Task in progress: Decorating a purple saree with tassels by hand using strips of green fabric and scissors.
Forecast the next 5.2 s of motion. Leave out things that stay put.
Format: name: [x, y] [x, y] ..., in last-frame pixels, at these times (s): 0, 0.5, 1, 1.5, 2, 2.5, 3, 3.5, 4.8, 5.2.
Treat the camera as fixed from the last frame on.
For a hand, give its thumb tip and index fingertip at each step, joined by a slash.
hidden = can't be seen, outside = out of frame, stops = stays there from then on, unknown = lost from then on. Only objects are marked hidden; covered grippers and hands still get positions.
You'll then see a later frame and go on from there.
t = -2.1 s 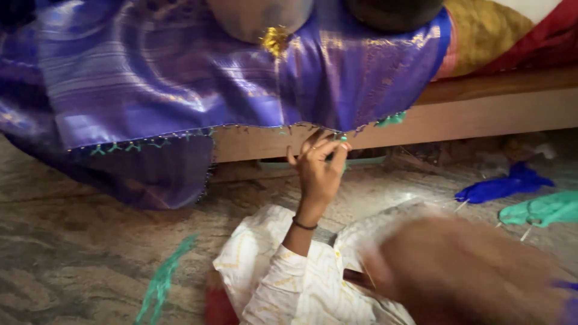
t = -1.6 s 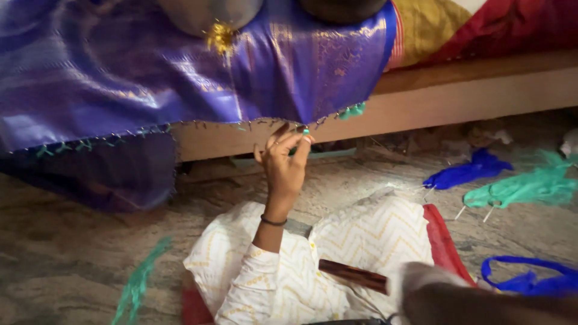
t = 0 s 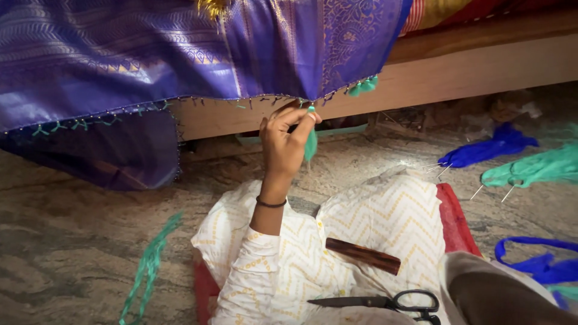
short green thread bundle: [311, 141] [315, 129] [316, 129] [304, 136] [316, 135] [319, 131] [315, 139] [315, 139] [311, 130] [300, 136]
thin gold thread: hidden [330, 126] [323, 114] [321, 116] [320, 117] [330, 122] [322, 117] [326, 125] [316, 116] hidden

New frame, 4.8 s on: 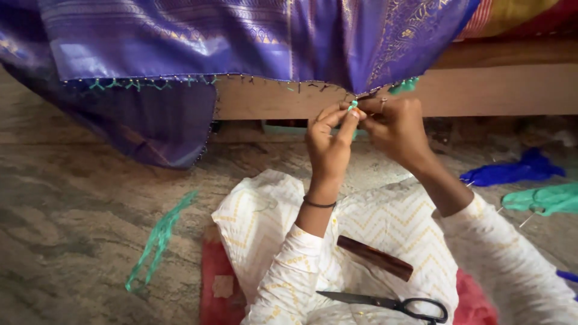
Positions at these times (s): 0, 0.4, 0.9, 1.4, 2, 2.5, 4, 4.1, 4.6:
short green thread bundle: [353, 122] [340, 127] [353, 115] [360, 121] [370, 118] [368, 127] [363, 130] [367, 128] [369, 117]
thin gold thread: [359, 110] hidden hidden hidden [369, 122] [374, 118] [379, 99] [378, 98] [370, 105]
left hand: [356, 112]/[362, 113] [356, 113]/[358, 111] [361, 110]/[365, 110] [373, 110]/[367, 101] [372, 106]/[365, 112] [374, 108]/[367, 110] [376, 101]/[374, 95] [375, 101]/[372, 96] [364, 104]/[361, 102]
right hand: [361, 115]/[356, 103] [371, 102]/[353, 95] [370, 107]/[364, 97] [381, 107]/[378, 99] [382, 105]/[382, 97] [387, 99]/[379, 101] [385, 99]/[387, 96] [385, 97]/[389, 94] [381, 109]/[382, 95]

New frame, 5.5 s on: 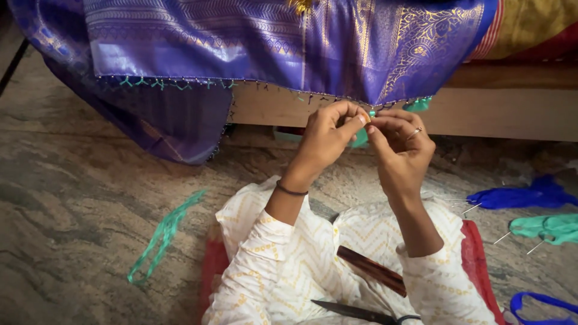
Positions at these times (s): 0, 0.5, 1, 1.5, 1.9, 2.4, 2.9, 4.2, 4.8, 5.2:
black-handled scissors: [379, 318] [379, 318] [379, 318] [379, 318] [379, 318] [379, 318] [379, 318] [379, 318] outside outside
short green thread bundle: [361, 135] [367, 136] [376, 141] [375, 133] [366, 128] [363, 133] [378, 137] [371, 122] [382, 155] [376, 133]
thin gold thread: [370, 121] [373, 122] hidden hidden hidden [384, 110] [384, 113] hidden [384, 133] [370, 126]
left hand: [366, 117]/[366, 119] [362, 112]/[358, 114] [386, 121]/[389, 115] [375, 108]/[375, 105] [379, 112]/[374, 108] [376, 114]/[371, 112] [376, 113]/[377, 114] [372, 125]/[364, 108] [380, 136]/[376, 135] [363, 134]/[364, 134]
right hand: [375, 128]/[372, 121] [385, 130]/[384, 129] [397, 126]/[396, 123] [391, 111]/[397, 102] [387, 111]/[389, 104] [393, 114]/[392, 107] [389, 121]/[390, 116] [362, 233]/[365, 231] outside outside

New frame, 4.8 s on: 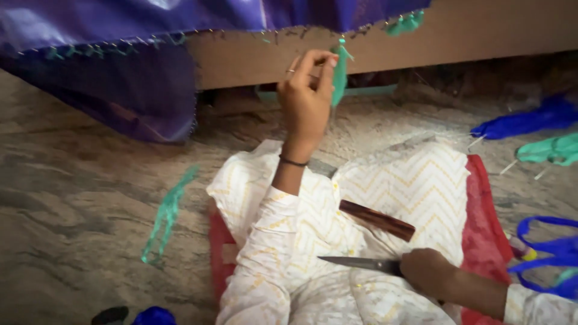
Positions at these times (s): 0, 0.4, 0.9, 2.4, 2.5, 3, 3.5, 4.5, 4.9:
black-handled scissors: [387, 265] [418, 257] [396, 142] [428, 68] [423, 71] [389, 63] [391, 73] [370, 263] [380, 225]
short green thread bundle: [340, 79] [331, 58] [325, 66] [319, 82] [319, 86] [318, 93] [321, 96] [312, 94] [339, 111]
thin gold thread: [336, 54] [323, 51] [327, 47] hidden hidden hidden hidden hidden [331, 90]
left hand: [331, 58]/[329, 58] [317, 62]/[320, 62] [315, 54]/[320, 56] [323, 59]/[329, 61] [323, 60]/[331, 63] [321, 71]/[331, 78] [322, 72]/[333, 75] [306, 75]/[318, 75] [327, 93]/[336, 92]
right hand: [413, 275]/[417, 275] [440, 277]/[435, 258] [429, 183]/[424, 187] [435, 138]/[465, 108] [436, 140]/[464, 106] [415, 129]/[437, 73] [414, 127]/[451, 108] [412, 286]/[413, 266] [349, 148]/[350, 132]

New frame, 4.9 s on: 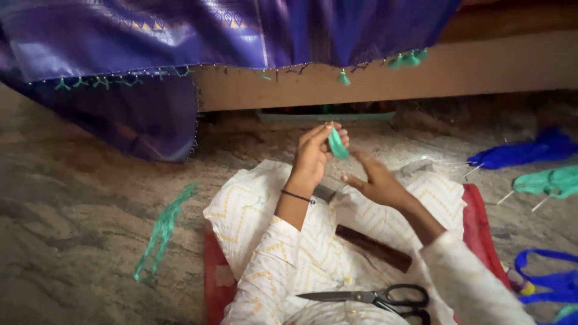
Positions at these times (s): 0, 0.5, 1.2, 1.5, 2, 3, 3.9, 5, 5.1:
short green thread bundle: [337, 144] [354, 188] [359, 177] [361, 177] [362, 175] [345, 140] [333, 100] [323, 97] [322, 96]
left hand: [326, 126]/[335, 126] [300, 112]/[299, 112] [333, 83]/[336, 70] [337, 88]/[331, 71] [331, 71]/[334, 66] [324, 78]/[324, 77] [319, 84]/[321, 88] stops
right hand: [346, 181]/[348, 165] [360, 193]/[359, 204] [367, 185]/[367, 196] [369, 184]/[368, 194] [371, 183]/[368, 192] [357, 135]/[351, 131] [334, 78]/[332, 74] stops

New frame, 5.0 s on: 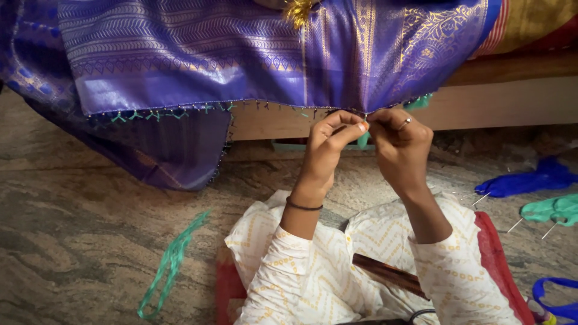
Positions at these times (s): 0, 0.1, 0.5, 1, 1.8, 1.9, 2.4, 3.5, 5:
short green thread bundle: [363, 139] [362, 138] [363, 137] [358, 158] [362, 137] [359, 151] [359, 129] [365, 135] [361, 136]
left hand: [361, 126]/[365, 127] [361, 126]/[365, 127] [362, 125]/[365, 126] [366, 125]/[357, 126] [379, 118]/[387, 111] [375, 112]/[388, 108] [367, 117]/[386, 100] [362, 112]/[384, 102] [359, 107]/[375, 114]
right hand: [372, 121]/[371, 119] [372, 120]/[371, 119] [372, 118]/[370, 118] [376, 120]/[375, 110] [401, 102]/[403, 98] [396, 102]/[397, 96] [394, 93]/[390, 87] [393, 83]/[389, 77] [394, 44]/[392, 43]

